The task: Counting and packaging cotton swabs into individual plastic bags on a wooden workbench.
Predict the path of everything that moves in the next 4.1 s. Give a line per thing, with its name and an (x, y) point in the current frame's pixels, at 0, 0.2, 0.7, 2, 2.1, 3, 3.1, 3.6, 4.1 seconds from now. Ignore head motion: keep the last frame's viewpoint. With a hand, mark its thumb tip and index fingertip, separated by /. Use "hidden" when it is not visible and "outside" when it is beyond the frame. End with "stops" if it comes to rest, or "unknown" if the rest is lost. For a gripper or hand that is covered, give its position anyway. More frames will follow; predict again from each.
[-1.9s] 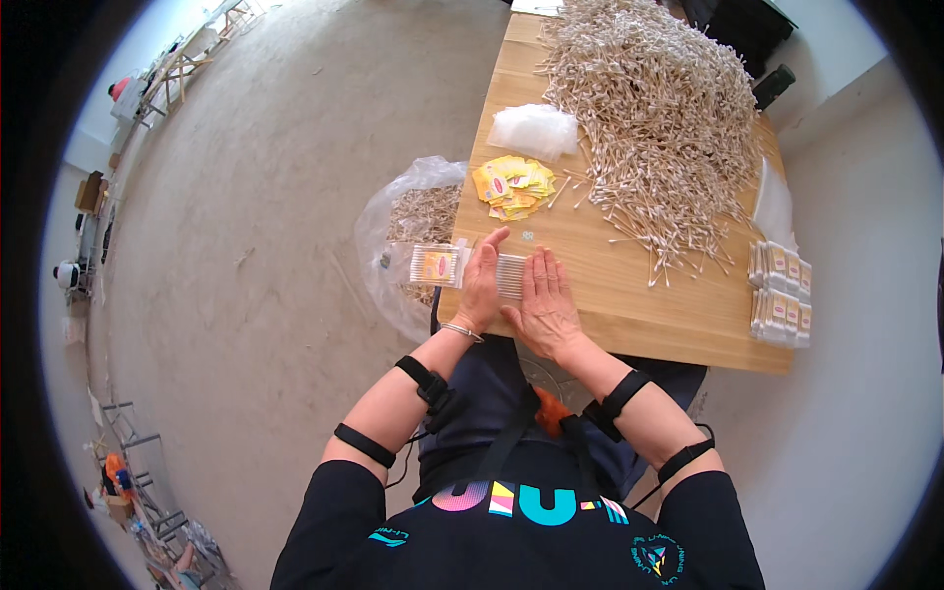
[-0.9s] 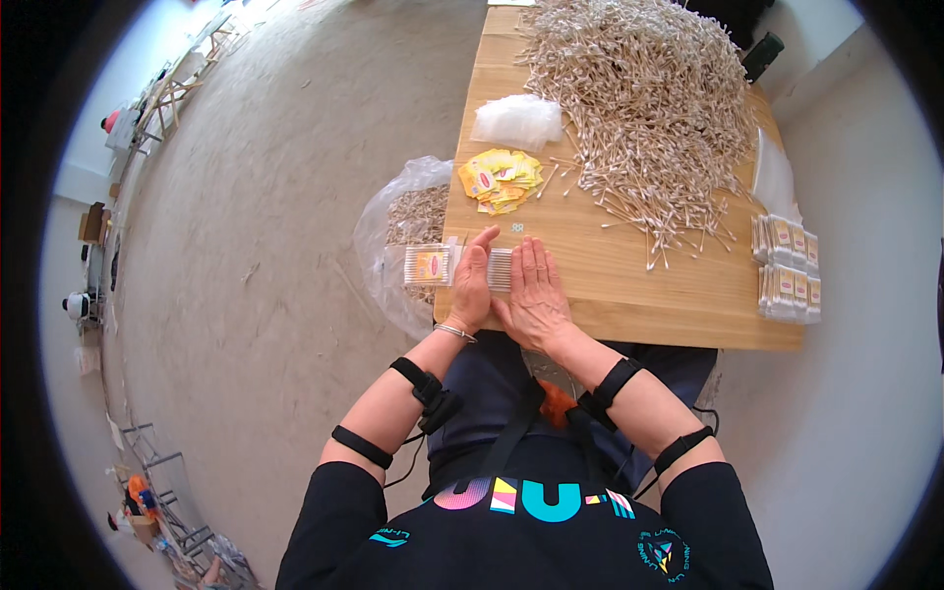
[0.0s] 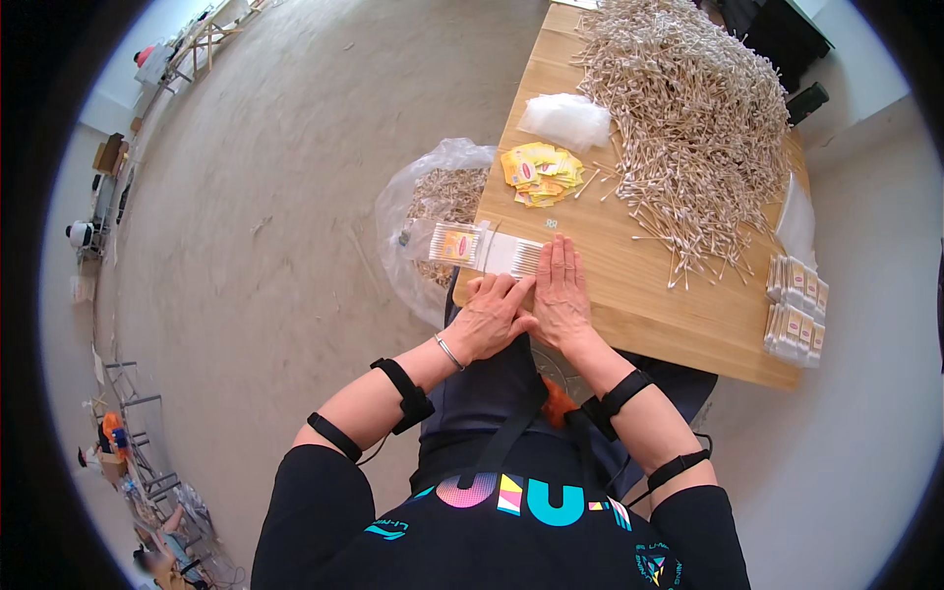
first bunch of cotton swabs: (531, 260) (532, 260) (532, 259) (533, 260) (533, 259) (516, 258) (508, 255) (509, 256) (501, 254)
left hand: (533, 324)/(534, 274) (537, 323)/(534, 271) (541, 314)/(534, 262) (524, 289)/(531, 253) (524, 286)/(532, 248) (502, 234)/(508, 214) (496, 226)/(504, 210) (500, 232)/(507, 216) (453, 227)/(443, 206)
right hand: (514, 302)/(550, 242) (517, 299)/(551, 242) (521, 299)/(551, 243) (521, 295)/(550, 242) (521, 296)/(551, 242) (502, 288)/(537, 241) (494, 281)/(529, 235) (498, 285)/(528, 237) (486, 282)/(524, 233)

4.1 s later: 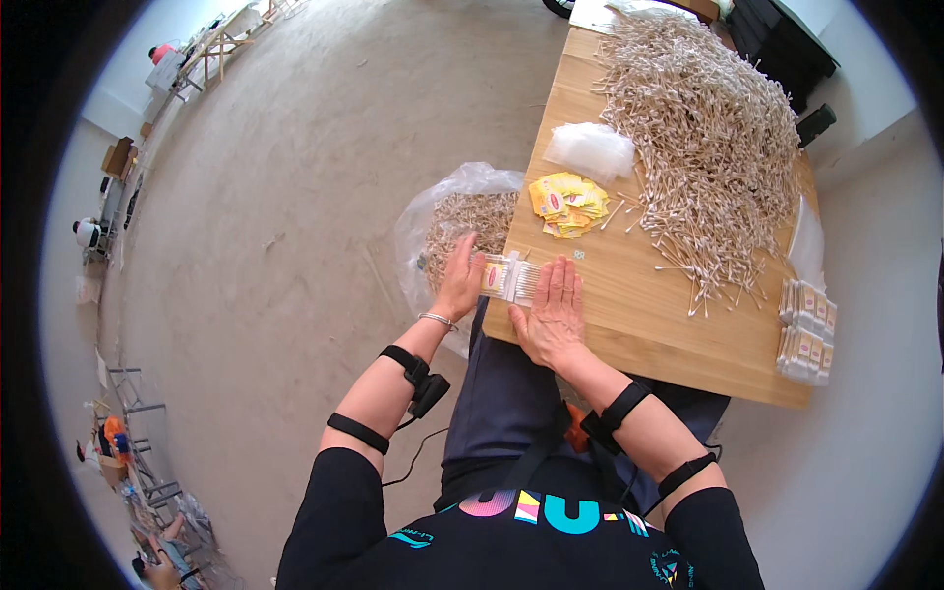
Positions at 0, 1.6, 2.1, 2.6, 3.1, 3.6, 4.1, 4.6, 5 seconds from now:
first bunch of cotton swabs: (528, 283) (496, 273) hidden hidden hidden hidden hidden hidden hidden
left hand: (479, 255)/(469, 233) (477, 239)/(497, 232) (469, 244)/(464, 232) (600, 316)/(615, 280) (601, 309)/(606, 270) (641, 307)/(646, 281) (600, 297)/(603, 277) stops
right hand: (512, 311)/(551, 263) (498, 256)/(522, 227) (616, 210)/(631, 188) (616, 300)/(619, 278) (657, 297)/(671, 281) (662, 294)/(666, 284) (667, 291)/(668, 287) (645, 284)/(647, 280) (679, 273)/(681, 271)

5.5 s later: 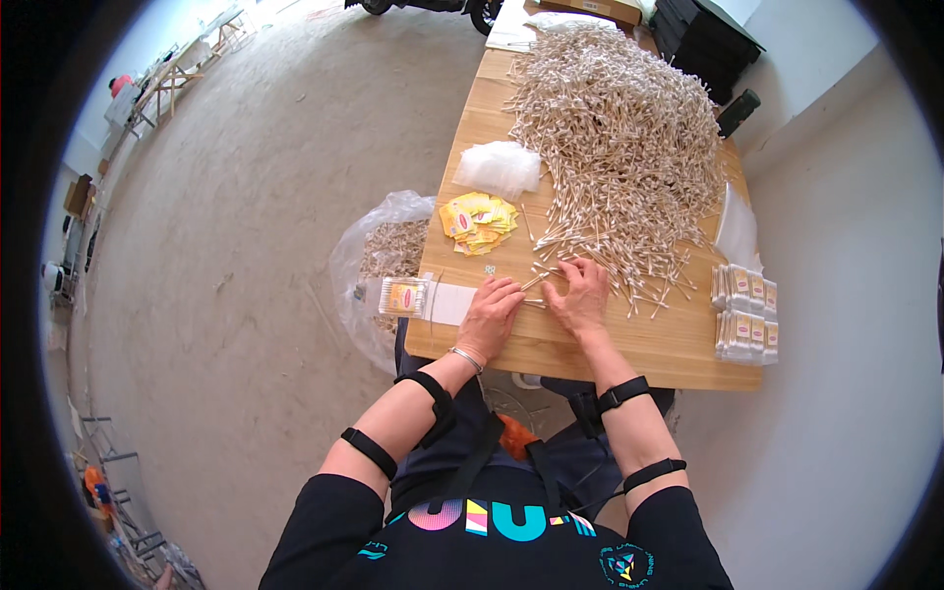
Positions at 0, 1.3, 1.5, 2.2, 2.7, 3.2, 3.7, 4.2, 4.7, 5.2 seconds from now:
second bunch of cotton swabs: (533, 295) (535, 301) (536, 304) (529, 303) (513, 301) (524, 303) (516, 303) stops
left hand: (520, 303)/(523, 294) (528, 318)/(523, 275) (531, 318)/(526, 277) (519, 310)/(518, 272) (492, 284)/(493, 260) (492, 279)/(500, 262) (496, 281)/(502, 263) (483, 275)/(492, 260) (488, 276)/(501, 262) (493, 285)/(503, 267)
right hand: (547, 282)/(562, 264) (556, 294)/(552, 287) (556, 295)/(554, 283) (551, 291)/(560, 270) (505, 328)/(527, 279) (559, 288)/(573, 266) (537, 286)/(545, 264) (534, 295)/(534, 268) (519, 308)/(533, 275) (497, 332)/(524, 287)

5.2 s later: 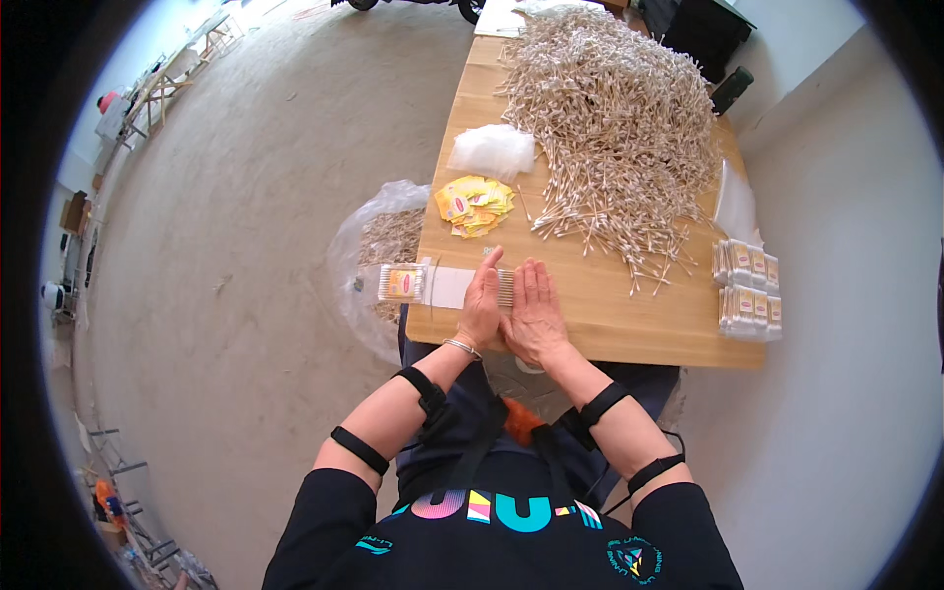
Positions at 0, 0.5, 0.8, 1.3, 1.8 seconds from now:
left hand: (490, 267)/(499, 250) (484, 265)/(496, 250) (483, 264)/(495, 251) (504, 345)/(509, 305) (509, 345)/(506, 298)

